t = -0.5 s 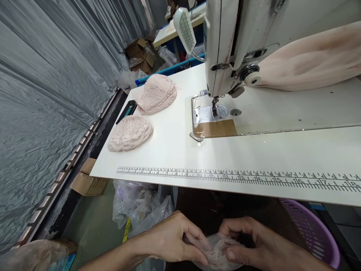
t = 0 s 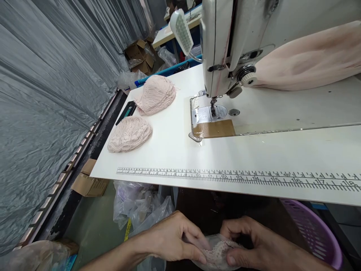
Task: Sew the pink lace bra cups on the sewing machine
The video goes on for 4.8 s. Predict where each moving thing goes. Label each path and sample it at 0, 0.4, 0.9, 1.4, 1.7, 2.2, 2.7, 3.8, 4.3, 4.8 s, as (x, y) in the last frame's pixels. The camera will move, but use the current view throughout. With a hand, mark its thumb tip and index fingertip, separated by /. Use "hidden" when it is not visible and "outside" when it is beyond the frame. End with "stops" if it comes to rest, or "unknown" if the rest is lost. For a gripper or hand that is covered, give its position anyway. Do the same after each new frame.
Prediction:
left hand: (211, 266)/(213, 254) (214, 264)/(214, 253) (210, 252)/(212, 252) (214, 256)/(210, 253) (213, 255)/(212, 252) (209, 251)/(212, 249) (203, 255)/(208, 252) (215, 268)/(216, 250) outside/(216, 255) (223, 264)/(209, 256)
right hand: (228, 257)/(233, 255) (223, 252)/(232, 249) (216, 248)/(228, 254) (215, 248)/(226, 258) (214, 247)/(225, 254) (219, 245)/(230, 251) (219, 240)/(232, 249) (223, 252)/(236, 253) (220, 255)/(233, 255) (222, 251)/(231, 259)

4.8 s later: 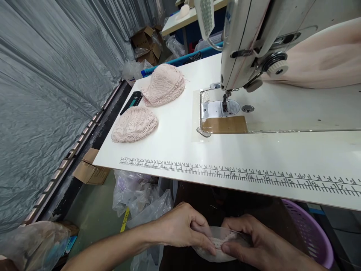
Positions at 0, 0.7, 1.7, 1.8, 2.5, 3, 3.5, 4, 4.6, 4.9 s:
pink lace bra cup with mesh lining: (220, 244) (221, 246) (223, 246) (224, 246) (223, 247) (224, 247) (229, 250) (225, 242) (204, 237) (200, 235)
left hand: (225, 257)/(210, 248) (221, 263)/(216, 248) (221, 261)/(215, 252) (222, 262)/(215, 252) (224, 261)/(215, 252) (225, 264)/(214, 250) (232, 266)/(219, 254) (223, 258)/(217, 245) (200, 253)/(202, 239) (195, 250)/(198, 235)
right hand: (224, 245)/(232, 253) (224, 249)/(236, 252) (236, 254)/(230, 241) (237, 253)/(230, 240) (233, 247)/(237, 251) (236, 252)/(239, 255) (233, 248)/(234, 255) (233, 252)/(231, 247) (203, 242)/(215, 243) (198, 236)/(211, 237)

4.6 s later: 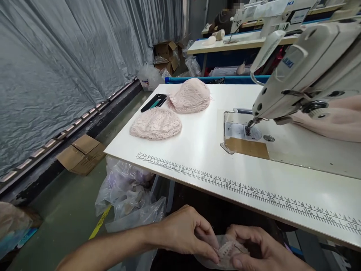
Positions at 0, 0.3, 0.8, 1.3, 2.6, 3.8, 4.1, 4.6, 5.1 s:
pink lace bra cup with mesh lining: (225, 251) (219, 248) (218, 251) (231, 270) (235, 259) (234, 246) (235, 249) (235, 250) (243, 257)
left hand: (224, 267)/(219, 254) (217, 264)/(215, 249) (221, 263)/(218, 251) outside/(228, 267) outside/(227, 263) (241, 254)/(227, 251) (241, 259)/(235, 251) (234, 254)/(230, 251) (234, 261)/(229, 255)
right hand: (227, 256)/(235, 261) (219, 249)/(229, 254) (215, 245)/(230, 257) (232, 254)/(238, 270) (243, 263)/(243, 262) (238, 242)/(244, 254) (241, 243)/(247, 254) (238, 243)/(247, 257) (253, 243)/(258, 261)

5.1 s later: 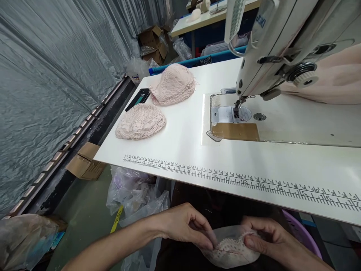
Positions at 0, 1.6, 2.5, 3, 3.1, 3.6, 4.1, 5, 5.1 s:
pink lace bra cup with mesh lining: (231, 247) (241, 257) (239, 256) (235, 251) (237, 250) (239, 259) (243, 253) (235, 250) (234, 250)
left hand: (219, 254)/(219, 246) outside/(226, 255) (242, 260)/(235, 254) outside/(229, 252) outside/(231, 253) outside/(223, 260) (237, 267)/(222, 255) (235, 265)/(220, 253) (235, 264)/(220, 252)
right hand: (240, 233)/(249, 248) (258, 243)/(272, 260) (248, 246)/(259, 262) (239, 259)/(247, 259) (240, 259)/(242, 253) (248, 265)/(244, 251) (251, 267)/(256, 250) (237, 238)/(245, 247) (237, 238)/(245, 246)

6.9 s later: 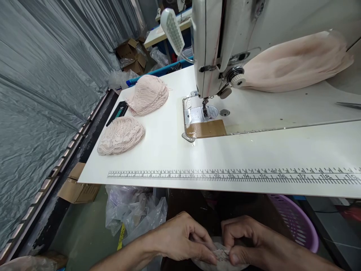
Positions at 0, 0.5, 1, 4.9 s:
pink lace bra cup with mesh lining: (220, 255) (170, 210) (115, 160) hidden
left hand: (220, 264)/(219, 260) (207, 269)/(202, 265) unknown

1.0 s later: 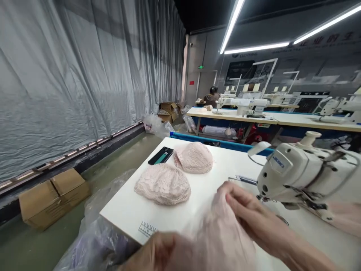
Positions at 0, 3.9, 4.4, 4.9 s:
pink lace piece: hidden (166, 181) (168, 184) (224, 230)
pink lace piece: hidden (165, 180) (174, 192) outside

